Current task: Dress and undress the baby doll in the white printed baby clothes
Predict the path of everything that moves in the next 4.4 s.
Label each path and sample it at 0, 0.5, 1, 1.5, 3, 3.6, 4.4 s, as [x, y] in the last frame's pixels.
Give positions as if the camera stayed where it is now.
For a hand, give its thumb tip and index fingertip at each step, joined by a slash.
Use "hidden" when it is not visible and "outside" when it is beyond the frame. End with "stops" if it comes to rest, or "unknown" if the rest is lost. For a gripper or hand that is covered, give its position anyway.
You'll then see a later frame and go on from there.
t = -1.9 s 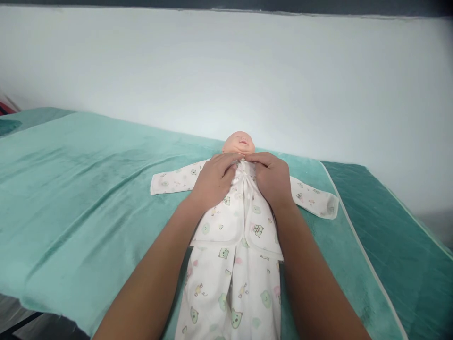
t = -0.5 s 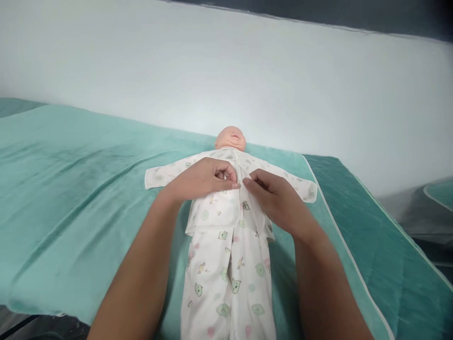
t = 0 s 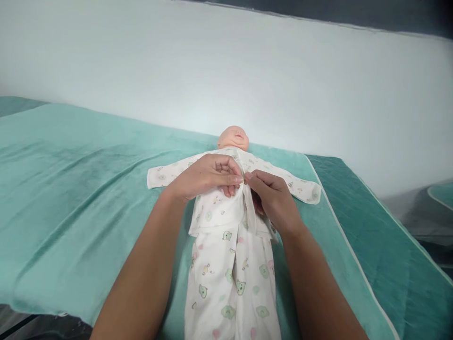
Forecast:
left hand: [250, 182]/[242, 183] [250, 181]/[240, 182] [250, 185]/[241, 182] [243, 188]/[239, 182] [233, 192]/[234, 184] [241, 195]/[236, 189] [244, 183]/[241, 180]
right hand: [244, 173]/[254, 195] [247, 169]/[250, 194] [246, 172]/[248, 185] [247, 172]/[246, 184] [244, 173]/[243, 184] [243, 173]/[244, 186] [262, 165]/[262, 174]

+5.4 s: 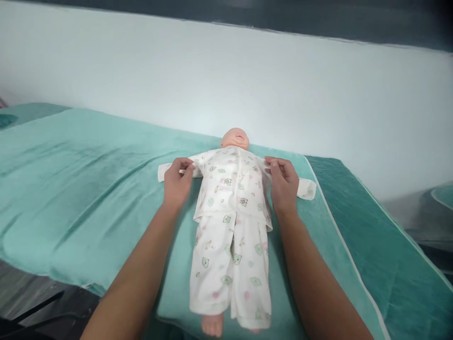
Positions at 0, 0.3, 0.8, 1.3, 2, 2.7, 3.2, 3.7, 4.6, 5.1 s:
left hand: [192, 169]/[194, 164] [171, 180]/[171, 166] [162, 173]/[166, 159] [159, 172]/[158, 157] [154, 174]/[151, 165] [163, 188]/[167, 180] [166, 186]/[169, 180] [167, 187]/[172, 183] stops
right hand: [273, 164]/[268, 164] [283, 186]/[282, 176] [305, 191]/[309, 187] [312, 193]/[312, 185] [302, 193]/[300, 185] [237, 312]/[225, 313] outside/[212, 338] outside [287, 328]/[281, 317] [243, 291]/[229, 276]

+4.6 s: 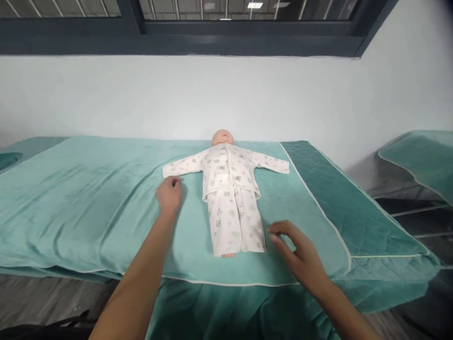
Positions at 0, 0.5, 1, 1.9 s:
left hand: [177, 183]/[180, 181] [176, 183]/[181, 182] [205, 176]/[206, 175] [210, 167]/[209, 165]
right hand: [272, 237]/[269, 234] [244, 225]/[234, 219] [252, 174]/[252, 175] unknown

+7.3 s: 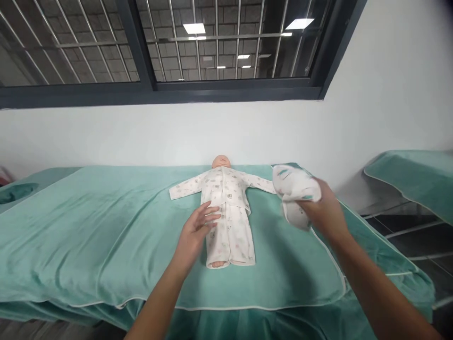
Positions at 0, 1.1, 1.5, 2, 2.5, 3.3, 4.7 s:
left hand: [214, 221]/[214, 203] [219, 167]/[224, 166] [219, 166]/[225, 166] [218, 168]/[225, 166] [218, 168]/[223, 167] [221, 173]/[224, 172] [220, 174]/[227, 173]

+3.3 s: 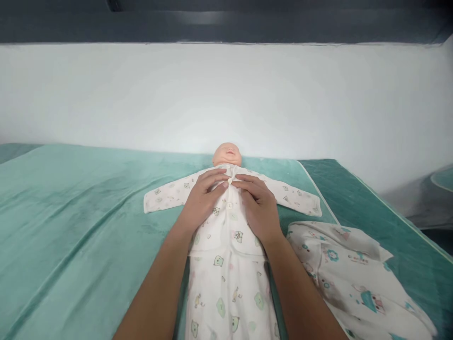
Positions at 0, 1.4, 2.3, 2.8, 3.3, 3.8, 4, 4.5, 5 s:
left hand: [228, 183]/[234, 180] [225, 186]/[239, 184] [224, 187]/[234, 188] [232, 210]/[232, 210] [230, 207]/[229, 213] [231, 204]/[230, 214] [231, 203]/[234, 211] [234, 210]/[234, 213] [218, 185]/[216, 188]
right hand: [245, 191]/[230, 186] [240, 189]/[232, 178] [242, 186]/[243, 184] [248, 184]/[247, 187] [234, 193]/[248, 214] [233, 196]/[244, 217] [234, 194]/[247, 215] [233, 194]/[240, 208] [232, 194]/[242, 200]

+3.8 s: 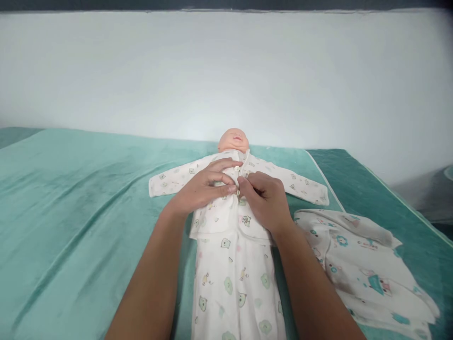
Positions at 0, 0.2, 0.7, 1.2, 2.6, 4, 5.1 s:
left hand: [239, 187]/[237, 197] [238, 186]/[242, 194] [241, 194]/[241, 197] [225, 168]/[223, 171] [205, 163]/[207, 159] [187, 167]/[194, 160] [191, 179]/[202, 163]
right hand: [240, 179]/[251, 201] [241, 178]/[254, 199] [240, 178]/[247, 192] [239, 178]/[249, 184] [292, 175]/[296, 167] [274, 177]/[259, 167] [264, 175]/[254, 158]

